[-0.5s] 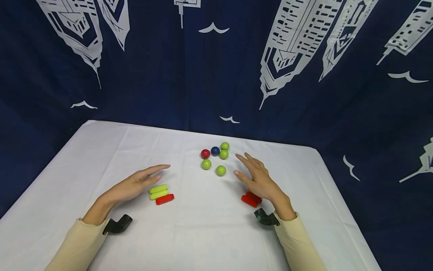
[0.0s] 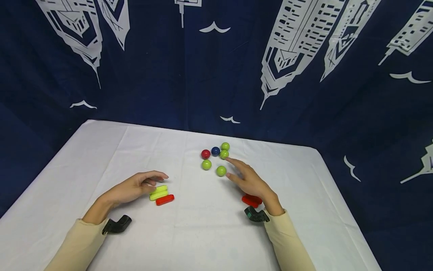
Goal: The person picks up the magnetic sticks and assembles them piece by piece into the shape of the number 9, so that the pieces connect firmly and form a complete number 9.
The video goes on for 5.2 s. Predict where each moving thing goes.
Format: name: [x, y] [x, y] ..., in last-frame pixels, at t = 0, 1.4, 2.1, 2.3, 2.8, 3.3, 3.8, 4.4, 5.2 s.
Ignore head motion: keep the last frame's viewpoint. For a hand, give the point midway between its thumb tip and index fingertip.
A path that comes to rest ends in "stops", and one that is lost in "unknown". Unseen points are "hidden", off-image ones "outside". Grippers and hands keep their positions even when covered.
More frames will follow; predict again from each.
green magnetic ball: [221, 171] [223, 174] [228, 182] stops
yellow-green magnetic stick: [160, 189] [161, 188] [164, 181] [174, 176] [205, 173] [214, 179] stops
left hand: [166, 184] [165, 187] [168, 180] [179, 176] [208, 173] [220, 178] stops
right hand: [230, 167] [227, 175] [231, 183] stops

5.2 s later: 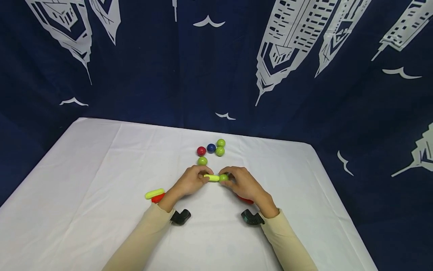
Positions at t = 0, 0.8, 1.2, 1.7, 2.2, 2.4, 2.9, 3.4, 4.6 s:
green magnetic ball: [202, 161] [202, 161] [202, 161] [202, 167] [200, 170] [199, 171] [199, 173] stops
red magnetic stick: [158, 198] [158, 198] [158, 198] [158, 198] hidden hidden hidden hidden [168, 195]
left hand: [216, 177] [210, 165] [208, 161] [207, 166] [207, 168] [207, 171] [206, 174] [208, 177] [177, 194]

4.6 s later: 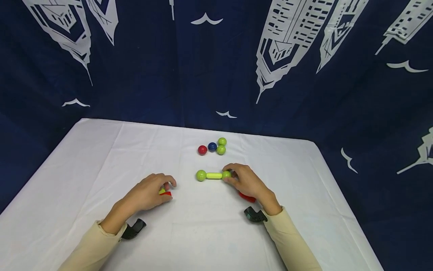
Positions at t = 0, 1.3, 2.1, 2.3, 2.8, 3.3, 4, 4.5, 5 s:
red magnetic stick: [166, 194] [182, 188] [197, 188] stops
left hand: [177, 193] [188, 191] [203, 178] stops
right hand: [228, 176] [227, 176] [227, 175] [228, 176] [227, 175] [227, 175] [228, 161] [227, 148] [227, 154]

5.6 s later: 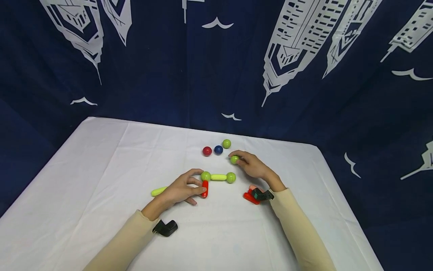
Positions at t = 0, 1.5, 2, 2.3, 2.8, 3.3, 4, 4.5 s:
green magnetic ball: [235, 160] [219, 186] [211, 198] [208, 200] stops
left hand: [210, 181] [210, 180] [210, 180] [210, 180] [209, 180] [209, 179] [208, 179] [210, 190]
right hand: [237, 159] [222, 188] [213, 200] stops

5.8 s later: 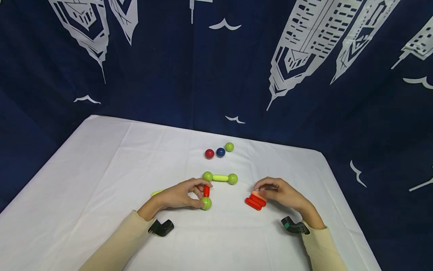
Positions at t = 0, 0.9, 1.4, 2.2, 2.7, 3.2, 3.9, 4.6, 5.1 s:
pink magnetic stick: [258, 195] [258, 189] [260, 187] [245, 190] [237, 194] [229, 202] [222, 206] stops
left hand: [213, 197] [213, 197] [213, 197] [213, 197] [213, 197] [212, 197] [213, 196] [216, 206] [217, 207]
right hand: [262, 191] [261, 190] [262, 189] [247, 192] [239, 197] [231, 203] [224, 208] stops

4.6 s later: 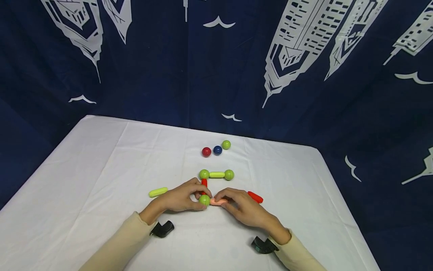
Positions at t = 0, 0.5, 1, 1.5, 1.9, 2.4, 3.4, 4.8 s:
green magnetic ball: [226, 145] [226, 145] [226, 145] [226, 145] [226, 145] [228, 150] [238, 163] [231, 196]
right hand: [222, 204] [222, 202] [230, 186] [235, 151] [234, 144] [232, 149] [243, 163] [235, 198]

